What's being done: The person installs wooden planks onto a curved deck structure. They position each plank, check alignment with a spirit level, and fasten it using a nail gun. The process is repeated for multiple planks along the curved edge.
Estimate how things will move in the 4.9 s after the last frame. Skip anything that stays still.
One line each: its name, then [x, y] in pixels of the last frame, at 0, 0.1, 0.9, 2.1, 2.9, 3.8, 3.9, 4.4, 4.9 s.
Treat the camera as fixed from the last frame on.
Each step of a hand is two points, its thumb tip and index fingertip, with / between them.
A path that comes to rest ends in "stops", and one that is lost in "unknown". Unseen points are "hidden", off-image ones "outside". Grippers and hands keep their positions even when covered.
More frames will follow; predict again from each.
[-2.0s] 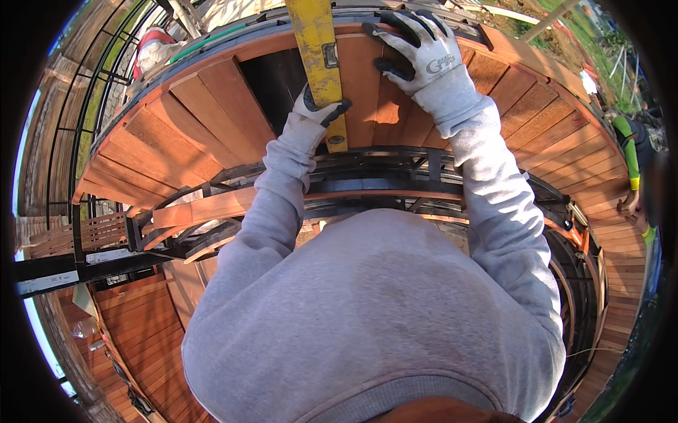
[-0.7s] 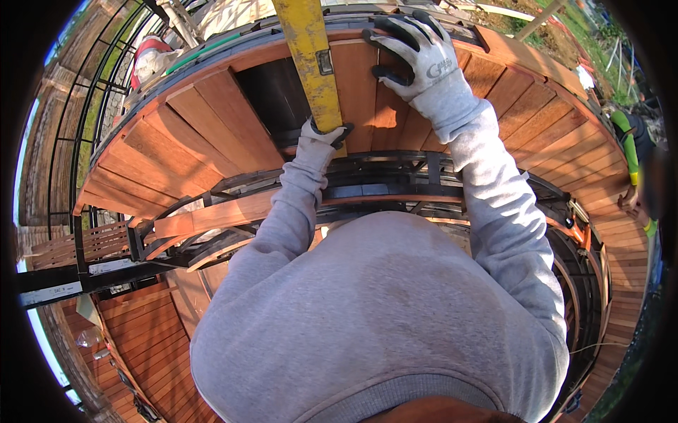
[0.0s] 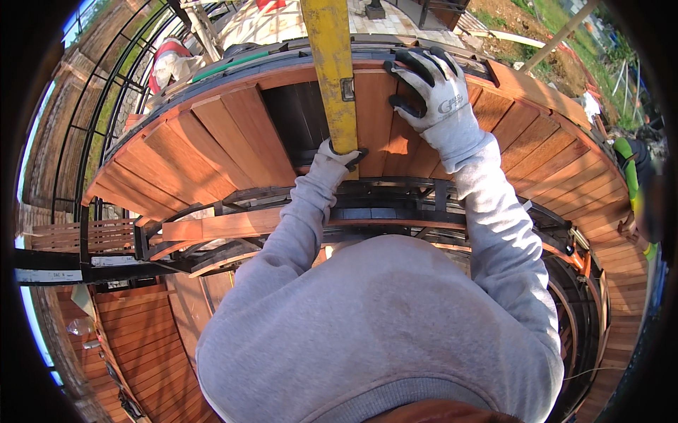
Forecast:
yellow spirit level: [332, 58] [332, 53] [337, 46] [333, 51] [337, 42] [338, 46] [339, 42] [337, 43] [338, 49]

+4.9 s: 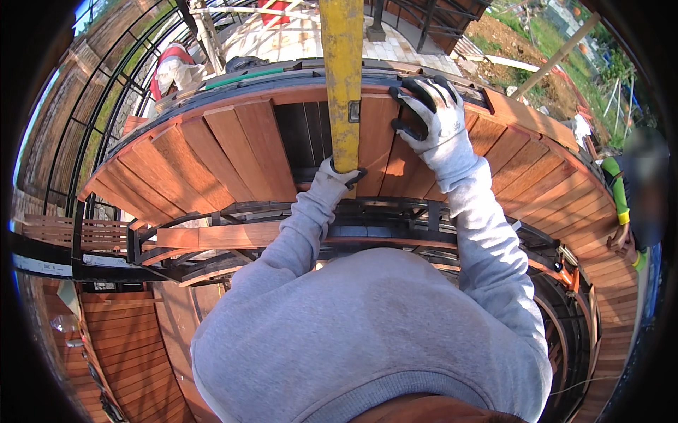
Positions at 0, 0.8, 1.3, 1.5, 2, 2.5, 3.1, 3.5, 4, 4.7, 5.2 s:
yellow spirit level: [343, 72] [347, 74] [346, 66] [346, 67] [346, 72] [348, 66] [346, 72] [343, 79] [339, 86] [331, 85] [311, 64]
left hand: [359, 174]/[354, 161] [359, 173]/[353, 161] [361, 173]/[354, 161] [361, 173]/[354, 161] [359, 173]/[353, 161] [359, 175]/[353, 160] [361, 174]/[354, 162] [361, 174]/[354, 165] [361, 174]/[355, 165] [359, 173]/[350, 162] [347, 178]/[329, 155]
right hand: [402, 124]/[396, 91] [403, 123]/[398, 89] [404, 126]/[399, 91] [404, 126]/[400, 90] [403, 124]/[399, 91] [404, 125]/[400, 90] [392, 127]/[401, 86] [388, 125]/[403, 78] [386, 124]/[403, 78] [385, 126]/[402, 79] [382, 128]/[401, 80]

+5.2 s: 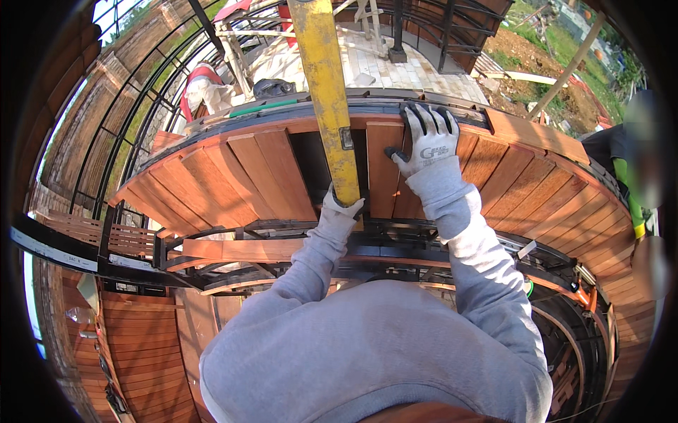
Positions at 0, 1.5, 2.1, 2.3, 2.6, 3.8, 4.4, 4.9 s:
yellow spirit level: [327, 93] [171, 147] [172, 150] [180, 142] stops
small silver strip of nails: [527, 250] [527, 250] [527, 250] [527, 250] [527, 250] [527, 250] [519, 252] [543, 273]
left hand: [363, 200]/[347, 179] [164, 196]/[159, 176] [156, 190]/[149, 172] [131, 181]/[126, 165] [185, 138]/[181, 107] [356, 140]/[372, 83] [352, 137]/[374, 83] [345, 138]/[367, 85]
right hand: [392, 153]/[407, 107] [410, 143]/[421, 100] [407, 144]/[419, 102] [402, 143]/[416, 101] [404, 140]/[418, 100] [462, 276]/[481, 251] [525, 248]/[531, 250] [551, 275]/[551, 282]

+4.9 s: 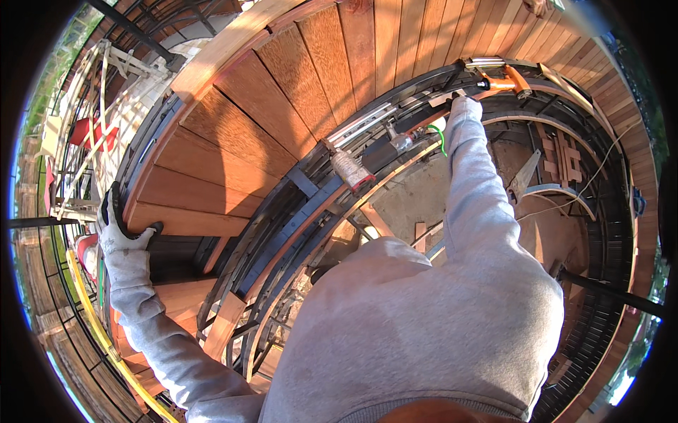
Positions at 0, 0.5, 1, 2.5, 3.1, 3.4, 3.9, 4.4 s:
pneumatic nail gun: [362, 165] [362, 165] [367, 157] [281, 236] [287, 235] [287, 237] [281, 242] [282, 242]
reddish wooden plank: [189, 221] [189, 219] [185, 218] [172, 239] [169, 233] [169, 236] [171, 237] [177, 226]
left hand: [150, 227]/[114, 184] [150, 224]/[113, 181] [153, 215]/[115, 178] [153, 215]/[112, 185] [151, 216]/[113, 185] [153, 223]/[114, 188] [154, 218]/[115, 185] [158, 203]/[118, 173]
right hand: [451, 92]/[458, 98] [461, 97]/[474, 102] [397, 167]/[373, 136] [305, 239]/[282, 220] [309, 235]/[291, 215] [310, 239]/[291, 216] [305, 248]/[277, 222] [304, 242]/[285, 222]

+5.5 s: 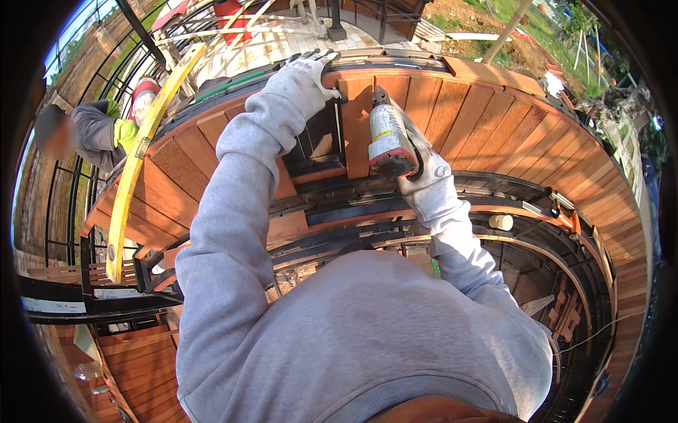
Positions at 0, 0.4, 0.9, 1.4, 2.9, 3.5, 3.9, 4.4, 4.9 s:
pneumatic nail gun: [390, 140] [390, 132] [384, 134] [365, 134] [407, 204] stops
reddish wooden plank: [282, 180] [282, 180] [282, 180] [282, 180] [282, 180] [282, 180] [282, 180] [228, 160] [237, 149]
left hand: [336, 90]/[327, 51] [340, 93]/[330, 54] [339, 91]/[327, 58] [307, 75]/[315, 53] [363, 243]/[361, 238] [326, 319]/[325, 328] [309, 292]/[307, 299] [277, 289]/[279, 289] [295, 183]/[283, 161]
right hand: [396, 165]/[405, 134] [391, 157]/[394, 135] [387, 161]/[393, 132] [378, 164]/[383, 132] [423, 224]/[416, 192] [434, 227]/[424, 196] [408, 189]/[406, 160] [281, 140]/[282, 124] [320, 126]/[312, 115]

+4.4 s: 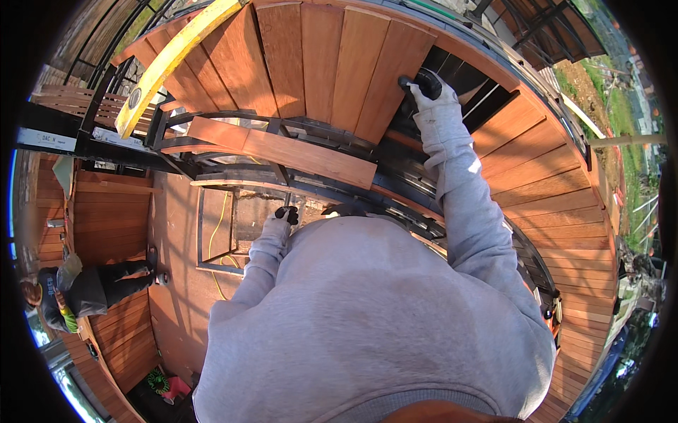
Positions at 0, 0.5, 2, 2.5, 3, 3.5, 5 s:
reddish wooden plank: [393, 82] [464, 103] [519, 138] [508, 141] [458, 130] [461, 125] [458, 122]
left hand: [287, 211]/[287, 211] [396, 140]/[398, 110] [416, 145]/[406, 135] [416, 142]/[405, 134] [384, 195]/[385, 177] [304, 274]/[304, 273] [337, 290]/[336, 289]
right hand: [408, 87]/[416, 72] [473, 116]/[471, 98] [521, 112]/[523, 83] [519, 108]/[524, 81] [528, 79]/[526, 56] [525, 67]/[526, 49] [504, 31]/[506, 27]

